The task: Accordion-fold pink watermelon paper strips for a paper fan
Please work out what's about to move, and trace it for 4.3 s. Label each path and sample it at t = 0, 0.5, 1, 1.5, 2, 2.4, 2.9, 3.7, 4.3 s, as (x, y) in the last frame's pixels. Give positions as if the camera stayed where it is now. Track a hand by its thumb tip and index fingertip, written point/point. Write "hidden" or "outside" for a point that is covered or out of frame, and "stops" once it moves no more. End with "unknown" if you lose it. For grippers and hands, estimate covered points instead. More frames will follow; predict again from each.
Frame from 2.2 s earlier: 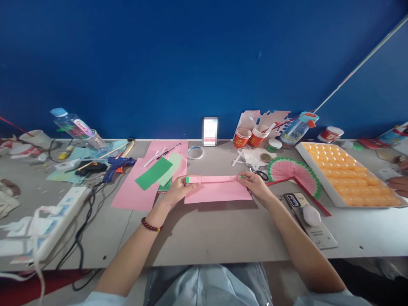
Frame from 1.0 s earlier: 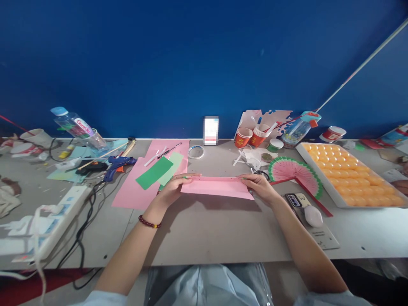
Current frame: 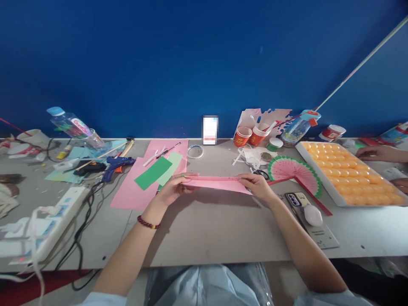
pink watermelon paper strip with green ends: (216, 184) (216, 188) (216, 195) (211, 210) (206, 215) (207, 221) (208, 225) (210, 220) (215, 216)
left hand: (191, 181)/(196, 177) (194, 183)/(198, 180) (199, 193)/(201, 191) (212, 204)/(210, 210) (216, 203)/(212, 210) (219, 200)/(217, 211) (222, 201)/(215, 215) (221, 206)/(223, 209) (221, 209)/(222, 212)
right hand: (238, 180)/(234, 179) (239, 183)/(236, 181) (235, 183)/(233, 179) (229, 190)/(225, 184) (224, 191)/(225, 194) (223, 192)/(223, 194) (222, 196)/(222, 200) (224, 193)/(225, 196) (226, 193)/(227, 195)

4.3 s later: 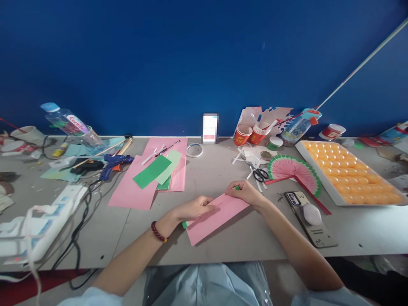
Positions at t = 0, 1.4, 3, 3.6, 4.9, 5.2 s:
pink watermelon paper strip with green ends: (214, 215) (217, 185) (218, 184) (217, 185) (218, 183) (220, 180)
left hand: (221, 208)/(221, 211) (198, 183)/(198, 178) (198, 181)/(198, 171) (193, 174)/(194, 181) (196, 179)/(198, 176) (197, 181)/(199, 177)
right hand: (225, 192)/(226, 194) (240, 179)/(234, 181) unknown

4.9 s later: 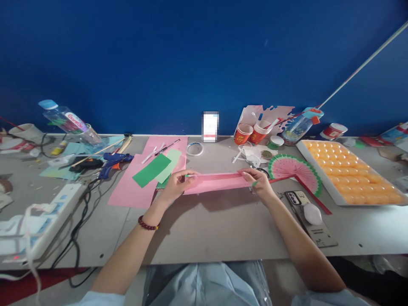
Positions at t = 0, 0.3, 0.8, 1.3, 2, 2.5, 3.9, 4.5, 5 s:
pink watermelon paper strip with green ends: (219, 182) (220, 179) (220, 178) (223, 179) (224, 180) (224, 183) (217, 191) (215, 183) (214, 179)
left hand: (197, 178)/(198, 175) (198, 180)/(199, 176) (199, 184)/(199, 177) (199, 184)/(198, 170) (197, 187)/(201, 171) (194, 195)/(205, 202) (217, 203)/(215, 178) (208, 190)/(208, 177) (206, 191)/(209, 191)
right hand: (241, 173)/(238, 174) (242, 177)/(238, 172) (240, 180)/(238, 173) (243, 177)/(241, 173) (242, 178)/(241, 172) (243, 170)/(241, 169) (223, 197)/(219, 175) (228, 188)/(223, 176) (227, 193)/(224, 182)

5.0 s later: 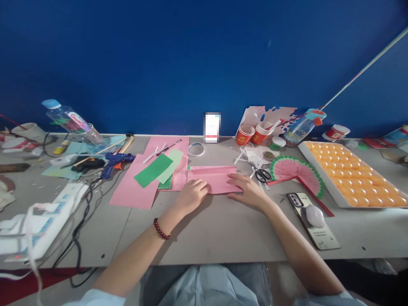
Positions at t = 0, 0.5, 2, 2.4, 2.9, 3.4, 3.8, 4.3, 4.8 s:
pink watermelon paper strip with green ends: (215, 180) (215, 181) (206, 170) (216, 178) (218, 188) (217, 189) (209, 233) (203, 236) (200, 235)
left hand: (208, 192)/(211, 192) (209, 191)/(209, 192) (200, 189)/(211, 177) (188, 175)/(190, 167) (195, 177)/(190, 186) (191, 179)/(196, 178) (207, 189)/(214, 198) (219, 202)/(220, 205) (220, 203)/(218, 204)
right hand: (229, 194)/(226, 183) (232, 191)/(228, 189) (231, 188)/(225, 175) (239, 174)/(241, 164) (241, 177)/(237, 173) (242, 180)/(240, 178) (230, 198)/(226, 199) (222, 194)/(218, 193) (220, 193)/(221, 201)

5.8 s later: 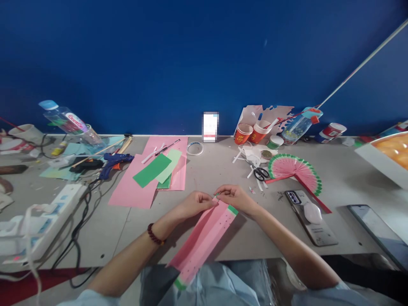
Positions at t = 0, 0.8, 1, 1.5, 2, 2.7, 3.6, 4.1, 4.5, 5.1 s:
pink watermelon paper strip with green ends: (201, 240) (201, 234) (201, 234) (201, 236) (202, 237) (200, 240) (202, 237) (203, 232) (205, 219) (223, 191)
left hand: (219, 200)/(204, 208) (216, 194)/(213, 202) (215, 194)/(212, 202) (216, 196)/(208, 204) (217, 197)/(208, 205) (217, 198)/(209, 207) (219, 199)/(213, 207) (219, 200)/(205, 207) (217, 206)/(201, 208) (198, 188)/(208, 183)
right hand: (216, 196)/(214, 195) (217, 201)/(220, 199) (217, 202)/(220, 200) (217, 204)/(221, 201) (216, 200)/(220, 203) (220, 196)/(221, 200) (216, 194)/(217, 197) (216, 194)/(216, 197) (223, 186)/(223, 190) (243, 170)/(244, 174)

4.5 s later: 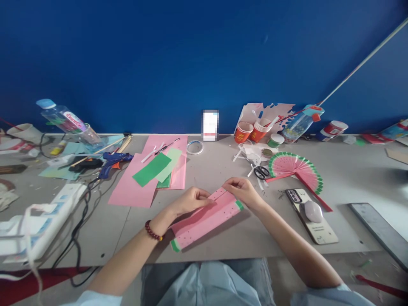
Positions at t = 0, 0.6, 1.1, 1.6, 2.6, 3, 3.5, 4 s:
pink watermelon paper strip with green ends: (205, 218) (223, 190) (224, 183) (222, 182) (215, 182) (213, 186) (217, 170) (214, 196)
left hand: (217, 205)/(201, 207) (198, 187)/(208, 182) (198, 177)/(194, 188) (192, 176)/(196, 174) (195, 178)/(194, 167) (202, 188)/(199, 172) (202, 193)/(203, 181) (208, 195)/(208, 182)
right hand: (223, 185)/(224, 189) (243, 169)/(244, 173) (246, 167)/(246, 170) (245, 168)/(245, 171) (241, 176)/(240, 176) (225, 187)/(222, 176) (216, 187)/(210, 187) (214, 185)/(207, 184)

